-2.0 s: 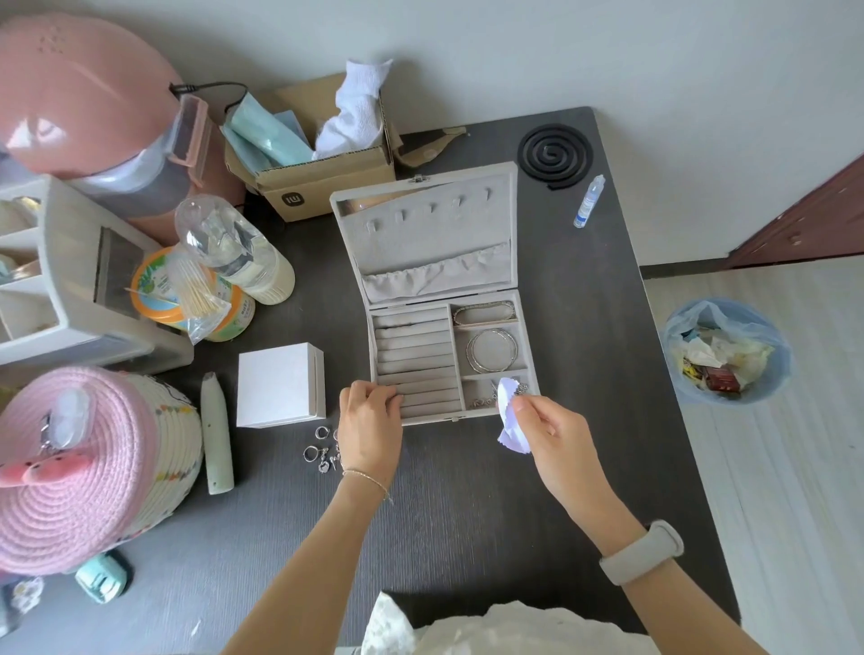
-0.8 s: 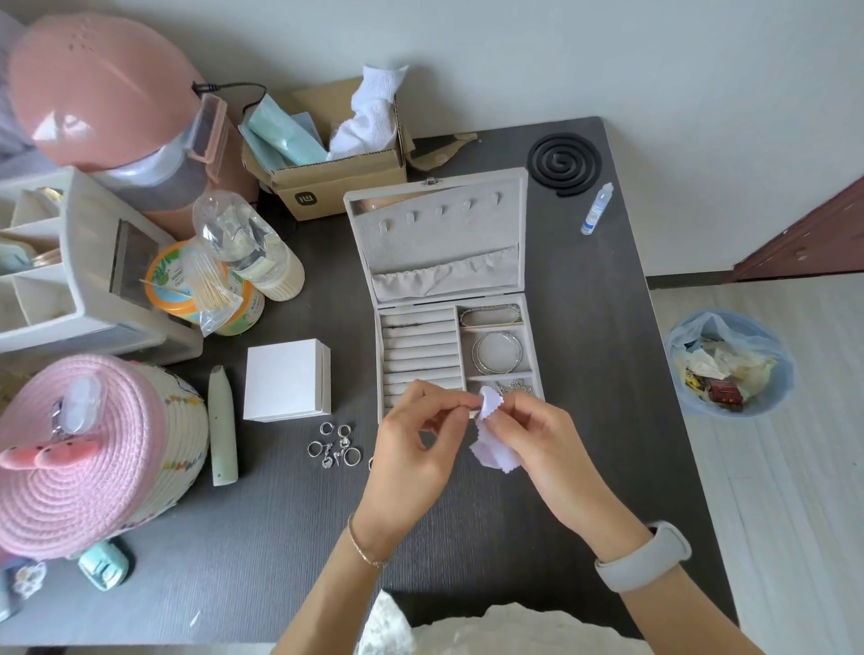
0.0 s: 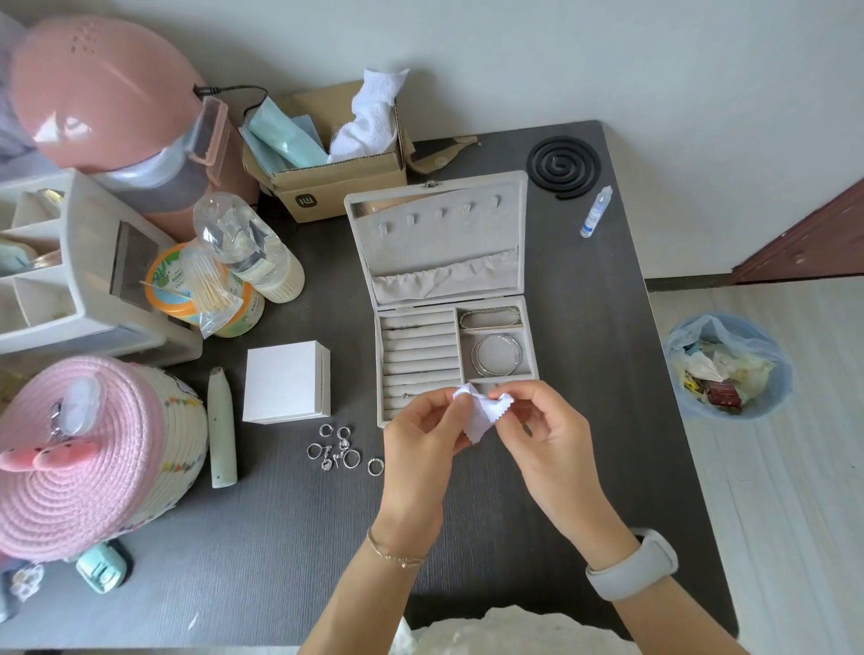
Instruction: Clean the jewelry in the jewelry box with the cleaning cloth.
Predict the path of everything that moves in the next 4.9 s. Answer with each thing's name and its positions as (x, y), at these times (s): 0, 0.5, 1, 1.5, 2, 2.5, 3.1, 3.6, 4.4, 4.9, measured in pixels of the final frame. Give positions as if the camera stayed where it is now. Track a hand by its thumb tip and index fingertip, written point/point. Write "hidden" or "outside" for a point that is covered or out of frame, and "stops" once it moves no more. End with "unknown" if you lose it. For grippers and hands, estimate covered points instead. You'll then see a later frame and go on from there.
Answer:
lavender cleaning cloth: (482, 411) (501, 392) (476, 395) (479, 391) (483, 401) (468, 417) (340, 431) (393, 438) (488, 400) (481, 408)
small stud earring: (408, 394) (408, 394) (408, 394) (408, 394) (408, 394) (408, 394) (408, 394) (408, 394) (408, 395) (467, 405)
left hand: (469, 396)/(481, 397) (500, 393)/(506, 375) (482, 386)/(485, 378) (478, 387)/(481, 385) (467, 391)/(479, 387) (436, 396)/(447, 394) (309, 420)/(319, 416) (377, 426)/(386, 421) (401, 394)/(402, 395) (470, 411)/(469, 412)
right hand: (486, 407)/(486, 395) (509, 389)/(497, 387) (526, 376)/(505, 366) (480, 398)/(484, 387) (489, 392)/(486, 387) (497, 426)/(476, 404) (414, 447)/(391, 449) (408, 446)/(399, 424) (495, 404)/(493, 405) (476, 414)/(474, 412)

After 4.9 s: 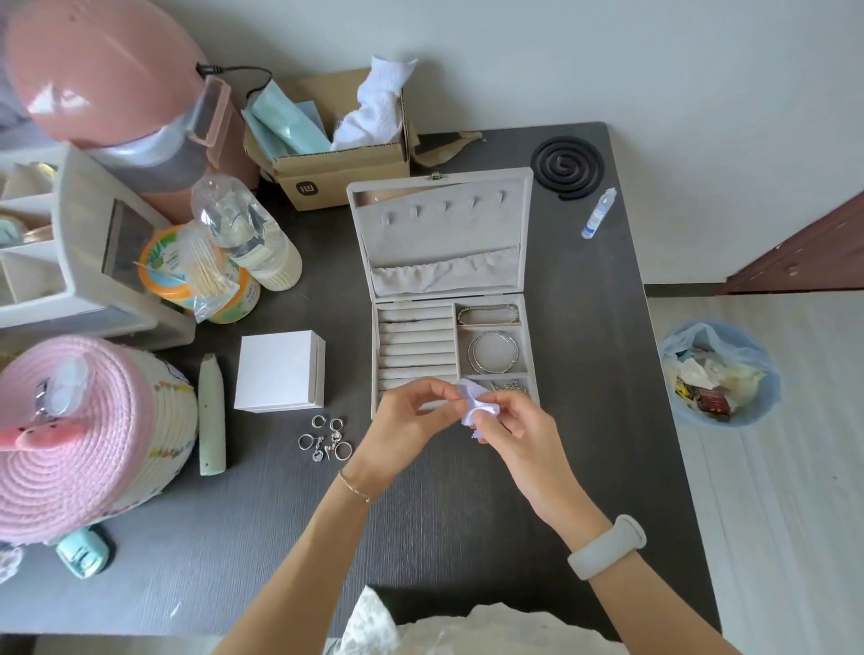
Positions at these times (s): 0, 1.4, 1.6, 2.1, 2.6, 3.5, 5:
lavender cleaning cloth: (477, 404) (462, 415) (474, 420) (468, 429) (481, 430) (476, 446) (543, 387)
small stud earring: (463, 400) (443, 388) (454, 400) (441, 403) (441, 400) (459, 413) (425, 428)
left hand: (465, 407)/(465, 407) (447, 390)/(455, 381) (448, 405)/(459, 408) (435, 399)/(444, 407) (437, 399)/(445, 406) (451, 420)/(457, 417) (468, 331)/(465, 324)
right hand: (471, 410)/(470, 407) (459, 397)/(438, 379) (476, 385)/(459, 385) (470, 398)/(462, 394) (480, 391)/(472, 403) (472, 410)/(464, 419) (559, 388)/(555, 400)

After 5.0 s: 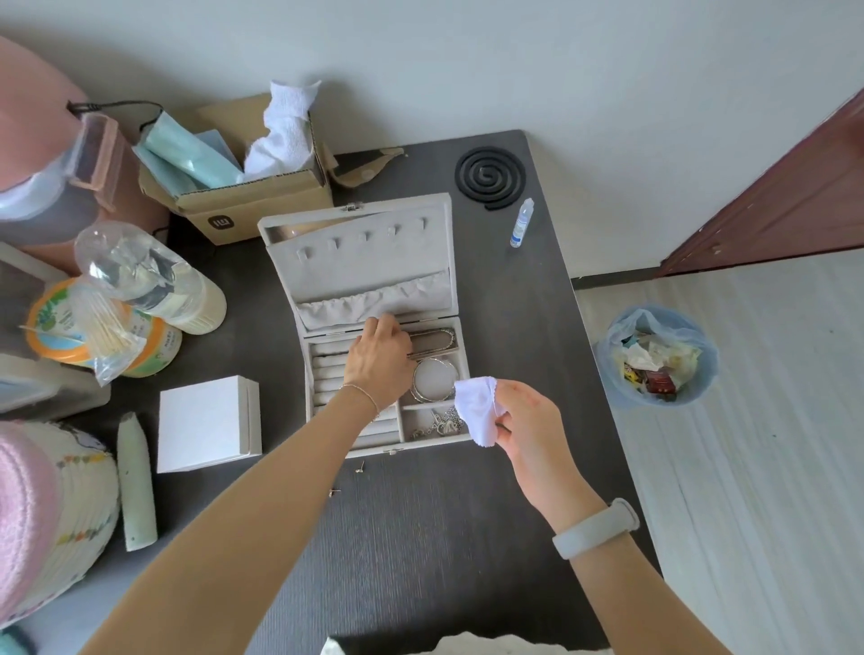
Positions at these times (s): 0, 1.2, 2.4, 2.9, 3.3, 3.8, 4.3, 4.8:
lavender cleaning cloth: (478, 408) (421, 427) (416, 437) (416, 443) (408, 445) (396, 454) (399, 460) (394, 467)
beaded silver bangle: (428, 340) (386, 403) (384, 414) (382, 417) (375, 422) (364, 441) (353, 450) (364, 464)
left hand: (406, 354)/(402, 346) (394, 386)/(398, 386) (402, 406)/(416, 376) (402, 413)/(417, 386) (386, 403)/(389, 367) (364, 417)/(373, 412) (326, 412)/(346, 424) (344, 425)/(361, 431)
right hand: (495, 406)/(489, 421) (423, 417)/(423, 433) (412, 430)/(419, 442) (412, 429)/(413, 447) (411, 432)/(413, 456) (401, 443)/(399, 461) (401, 452)/(401, 467) (391, 463)/(399, 475)

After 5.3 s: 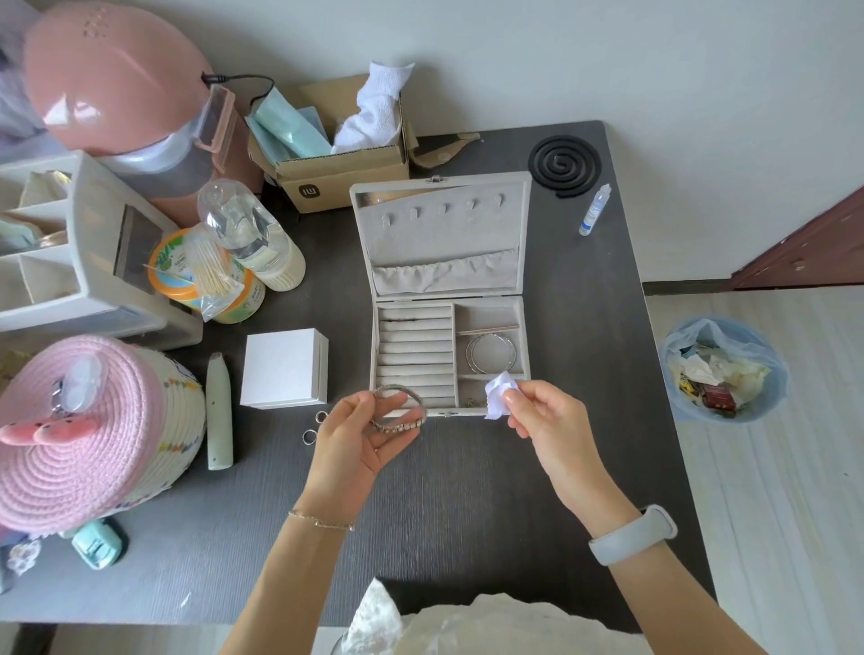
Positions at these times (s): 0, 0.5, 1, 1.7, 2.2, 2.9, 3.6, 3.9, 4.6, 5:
lavender cleaning cloth: (499, 394) (506, 403) (520, 393) (561, 392) (545, 393) (519, 393) (501, 415) (503, 414) (507, 389) (497, 392)
beaded silver bangle: (397, 409) (418, 468) (427, 464) stops
thin silver bangle: (490, 352) (490, 352) (490, 352) (503, 346) (483, 359) (493, 385) (488, 405) (485, 406) (486, 382) (485, 396)
left hand: (371, 392)/(385, 394) (402, 439)/(405, 437) (409, 402)/(414, 386) (504, 350)/(497, 357) (481, 358)/(483, 361) (482, 380)/(487, 379) (475, 388)/(477, 393) (483, 397)/(489, 400) (467, 358)/(475, 371) (470, 359)/(475, 376)
right hand: (505, 389)/(495, 396) (512, 393)/(502, 402) (536, 383)/(522, 382) (575, 375)/(571, 367) (560, 381)/(551, 384) (538, 369)/(512, 365) (498, 392)/(487, 392) (495, 389)/(500, 396) (506, 364)/(505, 381) (502, 369)/(496, 385)

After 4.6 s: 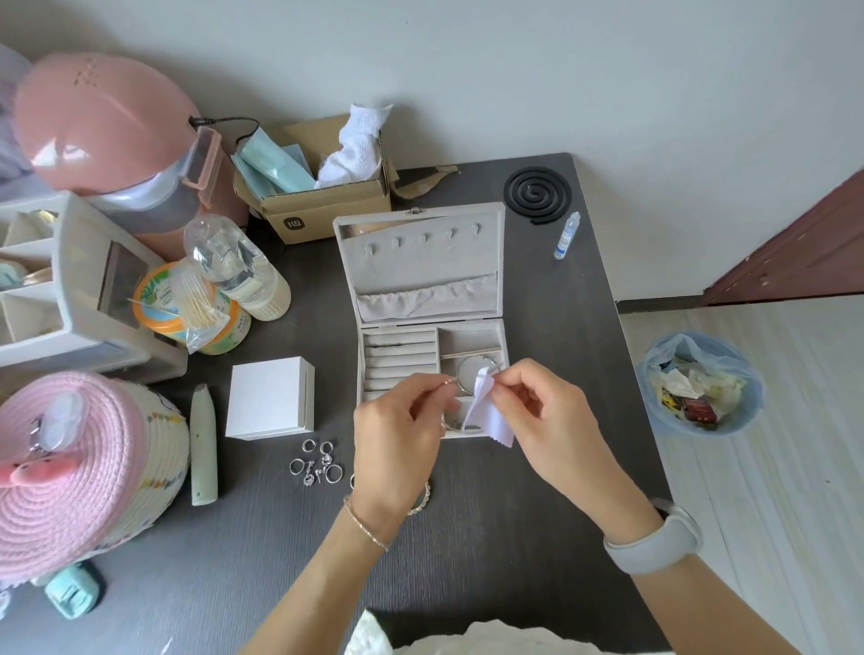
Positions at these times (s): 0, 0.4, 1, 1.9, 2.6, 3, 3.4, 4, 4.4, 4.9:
lavender cleaning cloth: (487, 408) (478, 411) (473, 388) (546, 390) (561, 392) (570, 392) (506, 397) (509, 393) (494, 374) (511, 379)
thin silver bangle: (466, 402) (465, 415) (462, 386) (474, 471) (482, 484) stops
thin silver bangle: (477, 373) (477, 373) (477, 373) (477, 373) (477, 373) (481, 371) (494, 387) (481, 376) (483, 392) (461, 382)
left hand: (448, 379)/(456, 392) (451, 380)/(457, 397) (429, 367)/(442, 378) (459, 449)/(466, 457) (454, 386)/(466, 379) (451, 400)/(459, 393) (486, 380)/(493, 385) (476, 357)/(481, 356) (479, 373)/(486, 372) (435, 360)/(448, 355)
right hand: (485, 384)/(485, 400) (482, 389)/(477, 405) (488, 368)/(485, 387) (559, 378)/(549, 381) (577, 380)/(565, 383) (588, 377)/(577, 380) (517, 385)/(503, 388) (512, 372)/(522, 415) (496, 359)/(490, 393) (516, 369)/(508, 396)

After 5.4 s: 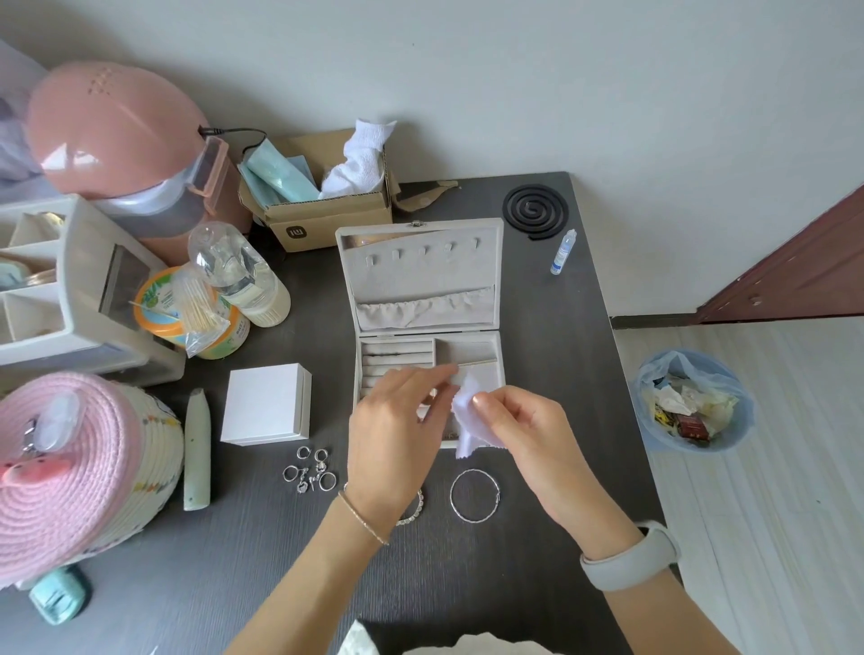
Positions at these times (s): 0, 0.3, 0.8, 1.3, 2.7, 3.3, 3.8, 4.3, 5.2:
lavender cleaning cloth: (473, 416) (482, 433) (480, 410) (472, 405) (535, 416) (561, 421) (567, 420) (505, 388) (523, 401)
thin silver bangle: (455, 402) (473, 430) (463, 410) (441, 409) (466, 499) (475, 509) stops
silver chain jewelry: (478, 426) (478, 426) (478, 426) (478, 426) (478, 426) (490, 420) (486, 420) (492, 409) (487, 409)
left hand: (450, 382)/(459, 371) (467, 396)/(478, 381) (441, 383)/(441, 380) (437, 401)/(437, 394) (449, 478)/(453, 484) (484, 415)/(477, 411) (488, 411)/(491, 412) (504, 373)/(507, 372) (468, 399)/(476, 404)
right hand: (472, 391)/(483, 431) (486, 392)/(484, 436) (478, 396)/(466, 400) (478, 401)/(477, 423) (549, 405)/(539, 415) (579, 413)/(565, 419) (587, 420)/(576, 435) (498, 384)/(475, 393) (530, 389)/(499, 376)

